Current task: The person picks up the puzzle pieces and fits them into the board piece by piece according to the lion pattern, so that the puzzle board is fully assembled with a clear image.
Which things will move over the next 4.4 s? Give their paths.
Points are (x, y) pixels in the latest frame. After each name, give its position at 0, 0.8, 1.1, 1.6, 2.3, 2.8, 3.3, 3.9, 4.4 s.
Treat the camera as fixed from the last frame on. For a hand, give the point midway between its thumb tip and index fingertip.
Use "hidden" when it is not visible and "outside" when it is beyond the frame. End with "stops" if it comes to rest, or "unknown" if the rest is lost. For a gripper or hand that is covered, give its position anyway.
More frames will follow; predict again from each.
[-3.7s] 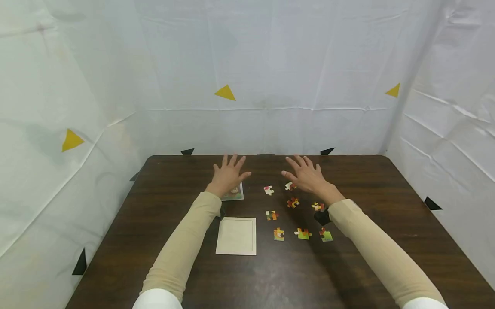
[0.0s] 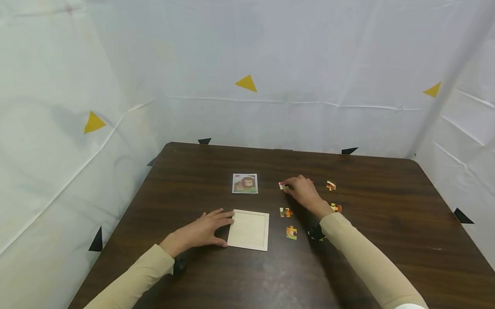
white puzzle piece with pink mark: hidden (278, 180) (279, 181) (274, 186) (258, 200) (244, 212) (241, 215) stops

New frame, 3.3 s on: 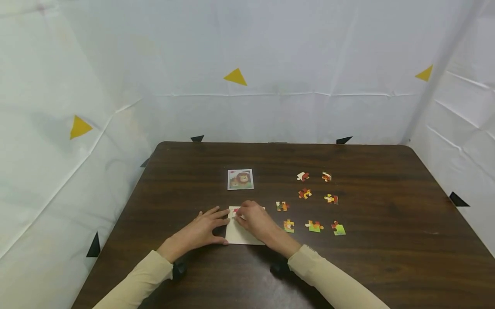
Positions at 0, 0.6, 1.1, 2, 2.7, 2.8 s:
right hand: (239, 215) (237, 215) (236, 214) (236, 214) (239, 201) (243, 197)

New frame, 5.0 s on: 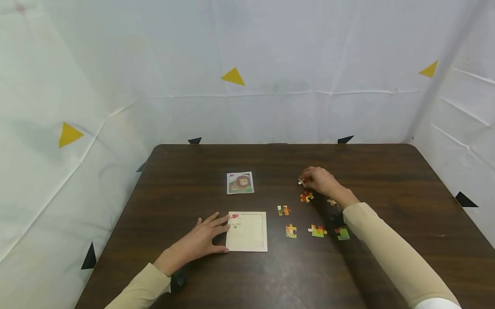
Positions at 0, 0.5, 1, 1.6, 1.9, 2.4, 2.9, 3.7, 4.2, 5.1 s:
white and brown puzzle piece with tab: (302, 181) (301, 182) (300, 182) (286, 179) (272, 188) (261, 197) (253, 207) (244, 217) stops
right hand: (301, 181) (301, 182) (301, 183) (289, 183) (276, 192) (265, 201) (257, 211) (248, 219) stops

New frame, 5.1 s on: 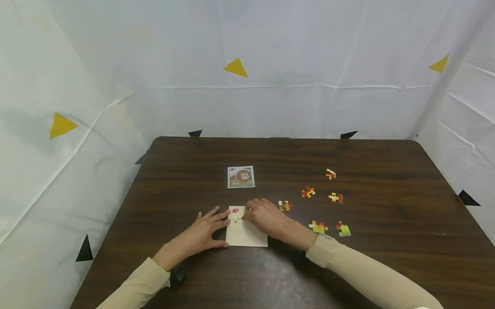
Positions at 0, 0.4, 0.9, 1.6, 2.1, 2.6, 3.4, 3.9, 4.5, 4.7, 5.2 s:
right hand: (249, 215) (248, 217) (248, 216) (246, 213) (263, 201) (275, 196) (298, 181) (308, 175) (327, 170) stops

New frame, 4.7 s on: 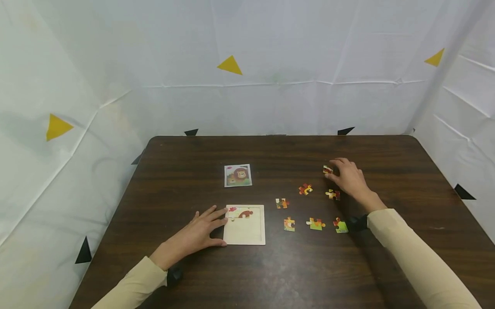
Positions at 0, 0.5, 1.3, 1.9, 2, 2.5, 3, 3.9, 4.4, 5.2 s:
white and reddish-brown corner puzzle piece: (328, 170) (328, 170) (328, 170) (330, 170) (330, 170) (329, 169) (323, 169) (312, 173) (299, 179) (283, 192)
right hand: (326, 168) (326, 169) (326, 168) (326, 170) (326, 170) (325, 170) (320, 171) (310, 177) (299, 184) (283, 196)

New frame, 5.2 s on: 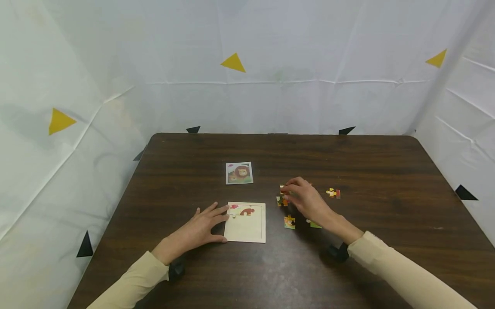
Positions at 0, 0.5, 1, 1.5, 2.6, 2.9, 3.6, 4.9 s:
white and reddish-brown corner puzzle piece: (284, 190) (271, 197) (263, 205) (257, 209) stops
right hand: (284, 194) (271, 201) (264, 207) (258, 212) (255, 213) (257, 212) (259, 211) (254, 212)

